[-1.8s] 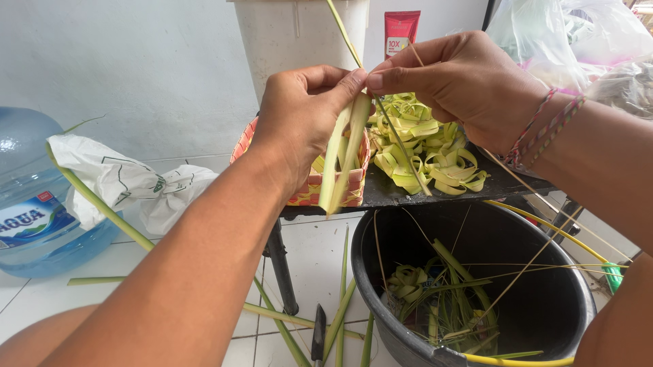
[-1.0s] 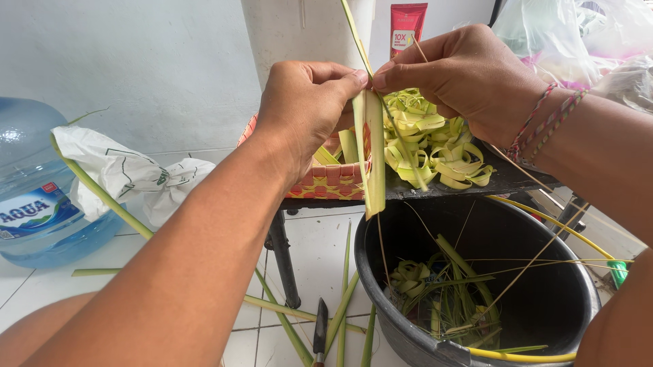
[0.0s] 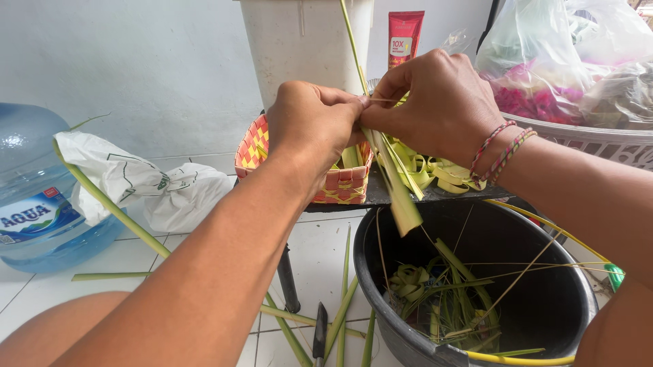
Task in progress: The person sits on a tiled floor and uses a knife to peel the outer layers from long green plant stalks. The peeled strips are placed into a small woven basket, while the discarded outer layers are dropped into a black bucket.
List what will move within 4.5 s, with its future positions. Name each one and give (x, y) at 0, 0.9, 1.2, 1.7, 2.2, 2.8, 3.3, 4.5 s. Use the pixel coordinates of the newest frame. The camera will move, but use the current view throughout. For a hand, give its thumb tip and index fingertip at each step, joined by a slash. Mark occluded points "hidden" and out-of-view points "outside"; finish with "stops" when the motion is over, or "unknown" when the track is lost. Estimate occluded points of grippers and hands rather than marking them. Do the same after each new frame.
folded palm leaf ornament: (369, 122) (362, 94) (353, 87) (360, 98) (367, 83) (352, 93) (367, 99) (386, 82)
thin bamboo stick: (393, 101) (513, 184) (487, 179) (544, 204) (501, 169) (538, 194) (536, 195) (512, 166)
left hand: (363, 105)/(364, 109) (353, 86)/(355, 92) (348, 57)/(352, 80) (360, 87)/(355, 92) (357, 76)/(359, 80) (347, 89)/(340, 91) (364, 93)/(360, 97) (382, 75)/(385, 77)
right hand: (370, 118)/(385, 109) (372, 96)/(370, 94) (375, 91)/(368, 98) (381, 98)/(376, 83) (390, 79)/(383, 82) (378, 89)/(372, 86) (385, 99)/(383, 108) (395, 66)/(393, 85)

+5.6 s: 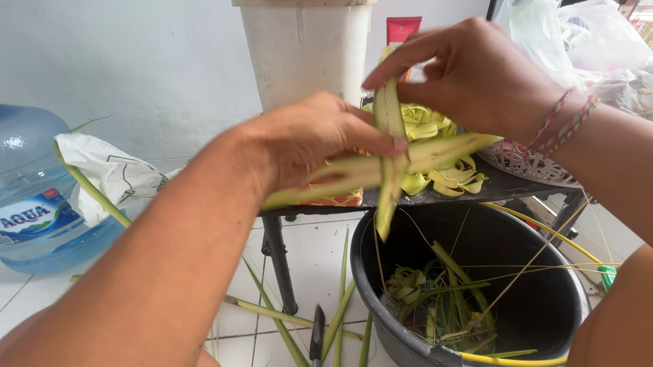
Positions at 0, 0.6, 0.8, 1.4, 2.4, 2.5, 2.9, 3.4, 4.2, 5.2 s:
folded palm leaf ornament: (393, 158) (357, 80) (368, 83) (361, 88) (373, 98) (371, 97) (372, 94) (375, 116) (389, 113) (404, 156)
thin bamboo stick: (588, 202) (499, 183) (481, 194) (491, 175) (527, 210) (530, 203) (540, 179) (575, 210) (581, 224) (553, 213)
left hand: (400, 149)/(400, 155) (350, 72)/(349, 69) (360, 65)/(361, 74) (357, 76)/(355, 88) (373, 87)/(371, 78) (372, 88)/(373, 80) (359, 74)/(362, 71) (373, 105)/(369, 93) (375, 99)/(380, 105) (393, 136)/(390, 138)
right hand: (396, 96)/(375, 87) (388, 78)/(385, 94) (397, 50)/(392, 68) (407, 28)/(402, 52) (380, 84)/(383, 88) (381, 86)/(384, 89) (391, 73)/(390, 77) (390, 104)/(388, 101) (399, 104)/(394, 103) (403, 106)/(403, 104)

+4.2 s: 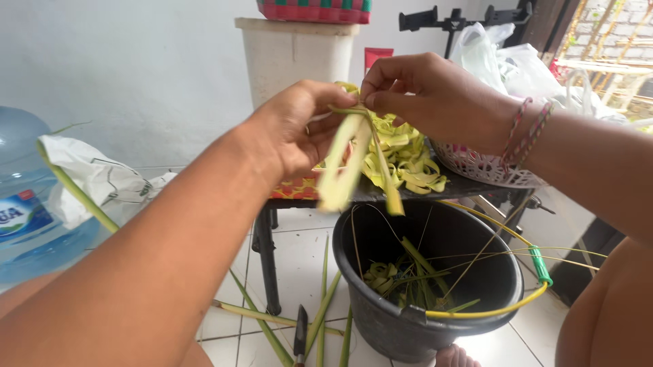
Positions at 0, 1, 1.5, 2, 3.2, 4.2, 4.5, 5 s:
folded palm leaf ornament: (359, 114) (372, 150) (386, 177) (362, 71) (342, 100) (347, 102) (350, 100) (356, 116)
thin bamboo stick: (500, 194) (484, 191) (508, 201) (515, 198) (503, 196) (515, 200) (495, 173) (508, 185)
left hand: (348, 103)/(352, 109) (362, 131)/(361, 135) (387, 159)/(395, 160) (343, 56)/(329, 62) (339, 84)/(330, 84) (345, 83)/(342, 85) (335, 81)/(337, 84) (347, 98)/(350, 100)
right hand: (366, 106)/(363, 107) (370, 110)/(370, 109) (356, 116)/(327, 95) (376, 90)/(389, 97) (356, 84)/(360, 82) (364, 93)/(367, 93) (363, 91)/(362, 91) (367, 104)/(369, 108)

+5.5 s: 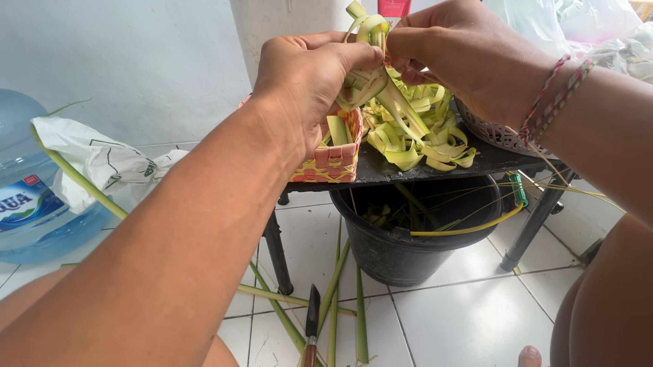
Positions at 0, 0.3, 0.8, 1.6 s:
folded palm leaf ornament: (373, 71) (372, 55) (357, 99) (384, 88)
thin bamboo stick: (549, 165) (522, 159) (537, 188) (514, 167)
left hand: (375, 56)/(373, 48) (372, 67)/(367, 55) (350, 68)/(349, 75) outside/(264, 38)
right hand: (385, 49)/(389, 68) (380, 54)/(380, 71) (372, 77)/(374, 81) (382, 47)/(391, 39)

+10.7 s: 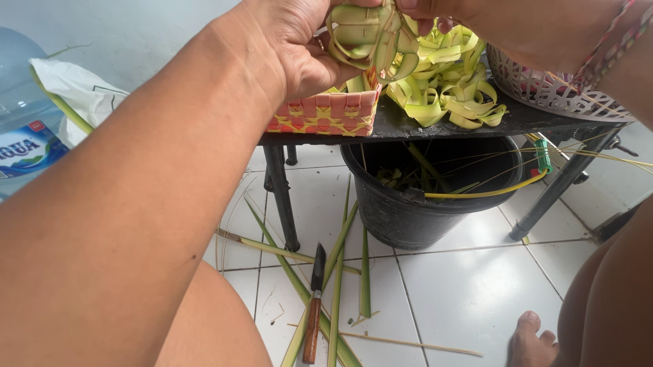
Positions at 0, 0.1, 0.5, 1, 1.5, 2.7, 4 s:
folded palm leaf ornament: (377, 36) (376, 27) (385, 51) (379, 19) (378, 63) hidden hidden
thin bamboo stick: (561, 153) (564, 148) (574, 129) (539, 128) (552, 123) (506, 162) (501, 158)
pale green palm leaf strip: hidden hidden hidden hidden hidden (343, 54) (391, 39)
left hand: outside outside (388, 29)/(379, 50) (392, 12)/(393, 9) (372, 32)/(375, 40) (312, 54)/(317, 54) outside
right hand: (401, 4)/(408, 11) outside/(420, 5) (408, 36)/(410, 38) (401, 6)/(404, 34) (398, 41)/(391, 44) (393, 42)/(383, 50) outside

